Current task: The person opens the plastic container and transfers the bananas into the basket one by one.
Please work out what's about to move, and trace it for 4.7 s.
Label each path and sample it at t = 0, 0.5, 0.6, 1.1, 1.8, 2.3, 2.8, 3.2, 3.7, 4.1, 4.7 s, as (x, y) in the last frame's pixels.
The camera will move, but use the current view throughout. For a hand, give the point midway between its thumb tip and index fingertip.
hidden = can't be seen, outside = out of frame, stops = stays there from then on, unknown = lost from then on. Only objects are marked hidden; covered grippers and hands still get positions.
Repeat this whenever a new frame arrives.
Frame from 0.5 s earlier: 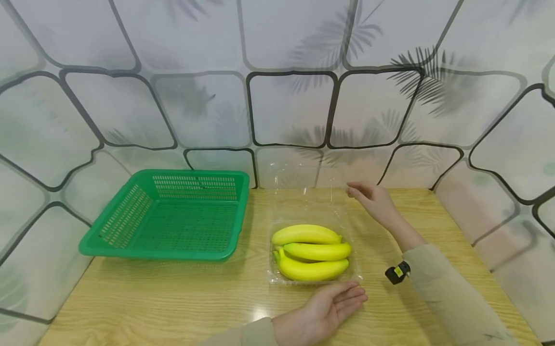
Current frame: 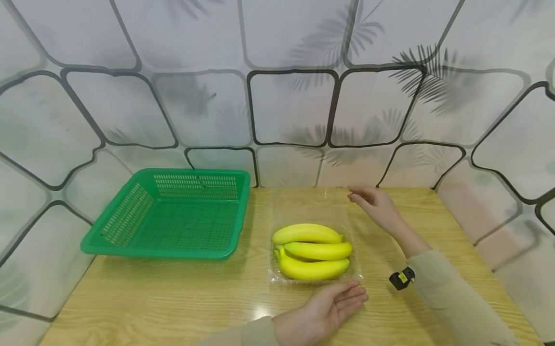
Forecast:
left hand: (356, 281) (356, 281) (356, 281) (357, 281) (356, 281) (356, 282) (355, 285) (354, 285) (353, 285) (353, 287) (348, 263)
right hand: (350, 191) (349, 202) (349, 205) (351, 220) (350, 234) (348, 242) (345, 247) unknown

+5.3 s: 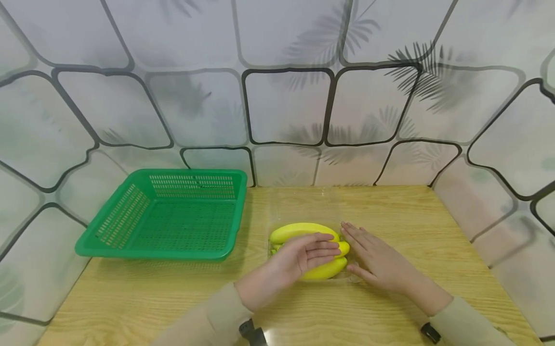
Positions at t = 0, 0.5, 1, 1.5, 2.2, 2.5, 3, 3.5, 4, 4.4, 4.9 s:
left hand: (328, 237) (312, 220) (301, 212) (293, 213) (298, 222) (299, 225) (301, 229) (301, 229) (300, 226) (297, 223) (294, 219)

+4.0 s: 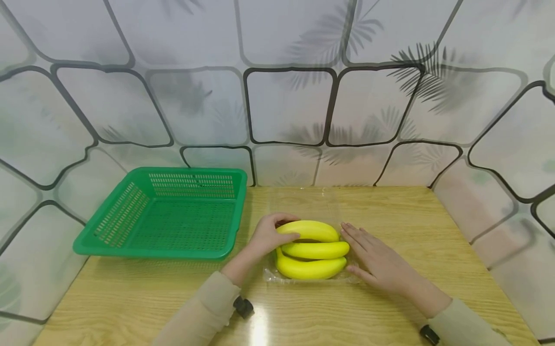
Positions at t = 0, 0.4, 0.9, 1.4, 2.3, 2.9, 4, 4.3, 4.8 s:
yellow banana: (305, 230) (304, 227) (304, 223) (305, 221) (292, 210) (268, 200) (223, 200) (209, 200) (189, 206)
left hand: (300, 226) (297, 223) (294, 219) (294, 217) (275, 208) (250, 201) (208, 203) (194, 202) (179, 203)

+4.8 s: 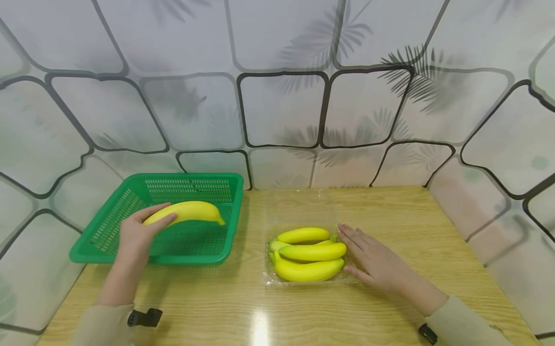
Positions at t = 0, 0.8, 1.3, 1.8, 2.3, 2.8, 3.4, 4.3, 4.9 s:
yellow banana: (184, 210) (183, 219) (184, 222) (178, 234) stops
left hand: (175, 208) (177, 212) (176, 217) (173, 217) (178, 216) (194, 213) (214, 212) (248, 216) (269, 220)

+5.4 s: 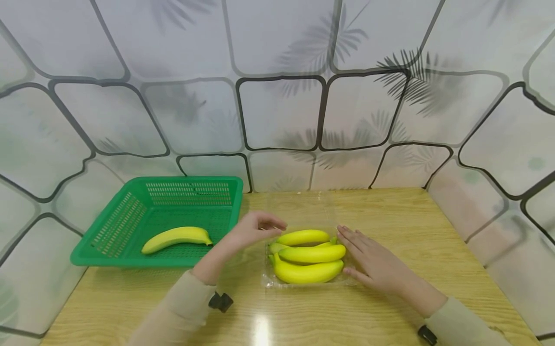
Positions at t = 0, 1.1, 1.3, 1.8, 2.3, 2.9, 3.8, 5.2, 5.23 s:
yellow banana: (310, 255) (310, 255) (310, 255) (312, 254) (312, 254) (312, 253) (311, 251) (301, 237) (300, 237)
left hand: (283, 229) (300, 240) (302, 242) (306, 251) (305, 254) (305, 254) (304, 250) (292, 236) (292, 236)

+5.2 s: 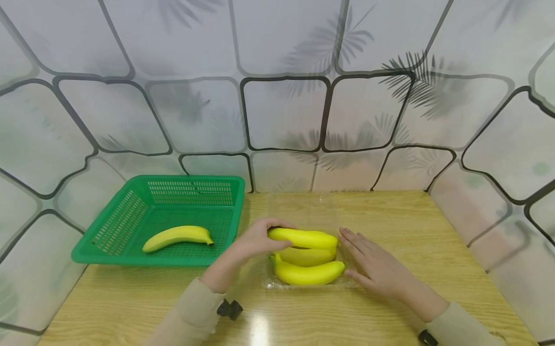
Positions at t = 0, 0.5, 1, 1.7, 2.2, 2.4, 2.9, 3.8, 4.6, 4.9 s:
yellow banana: (302, 238) (292, 233) (274, 230) (249, 224) (231, 222) (223, 222) (206, 219) (185, 222) (185, 226) (186, 228)
left hand: (294, 237) (282, 232) (266, 229) (241, 225) (224, 223) (216, 224) (196, 222) (180, 223) (184, 224) (184, 224)

